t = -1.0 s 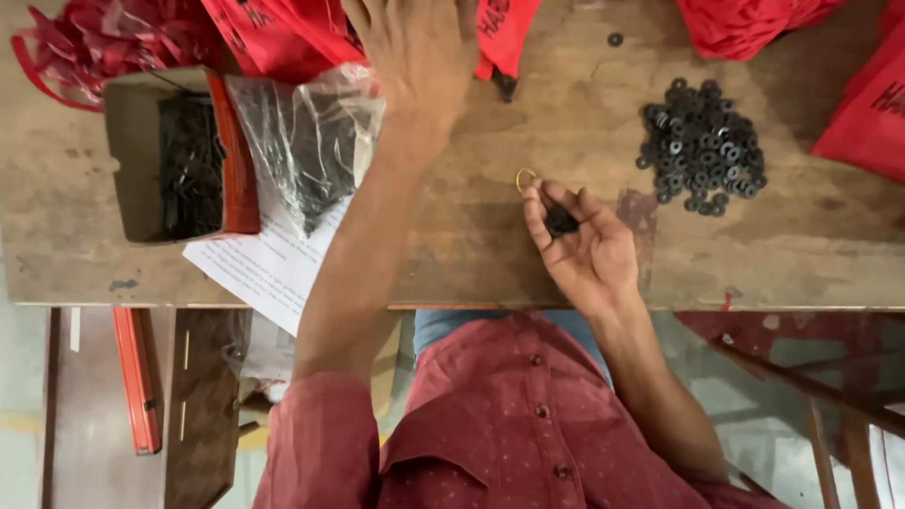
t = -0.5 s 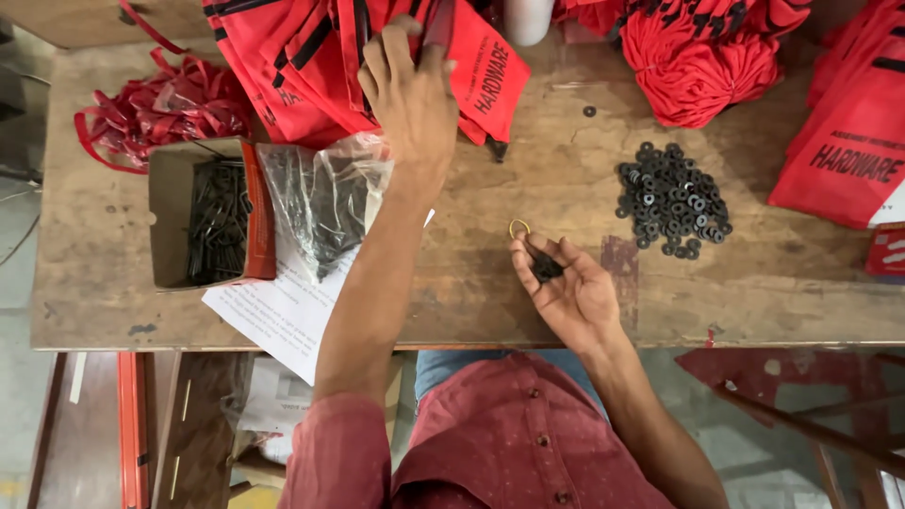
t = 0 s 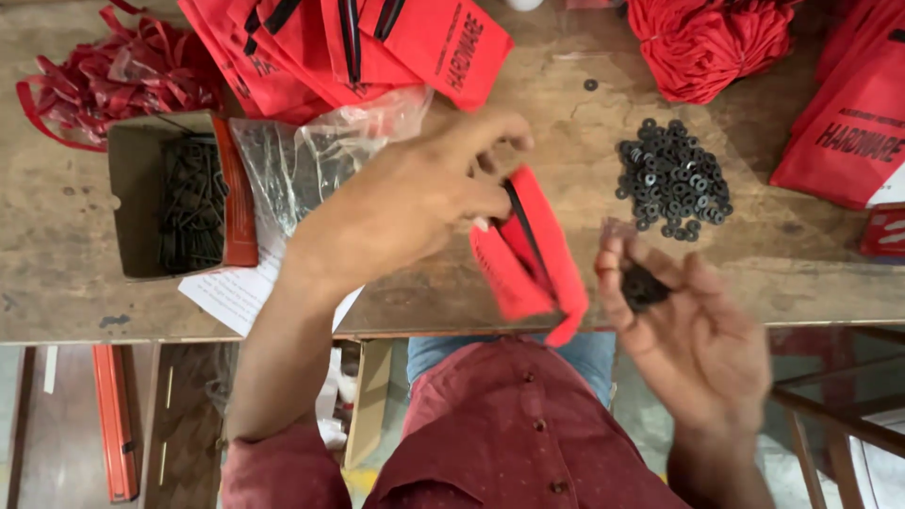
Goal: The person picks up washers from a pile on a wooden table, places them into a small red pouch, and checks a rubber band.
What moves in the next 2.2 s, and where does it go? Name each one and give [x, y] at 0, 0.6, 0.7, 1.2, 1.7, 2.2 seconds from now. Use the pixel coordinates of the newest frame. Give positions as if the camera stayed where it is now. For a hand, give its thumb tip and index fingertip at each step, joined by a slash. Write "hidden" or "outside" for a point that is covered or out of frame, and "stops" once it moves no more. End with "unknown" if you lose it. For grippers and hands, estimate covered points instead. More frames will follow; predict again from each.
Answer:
small red zippered hardware pouch: [527, 257] [547, 300] [553, 300] [569, 293] [558, 278] [582, 255]
left hand: [472, 196]/[499, 201] [536, 265]/[564, 261] [537, 266]/[568, 263] [550, 267]/[596, 262] [523, 271]/[560, 256] [538, 274]/[563, 269]
right hand: [701, 257]/[635, 250] [659, 242]/[605, 255] [658, 241]/[607, 255] [609, 222]/[553, 232] [612, 244]/[551, 249] [588, 286]/[596, 262]

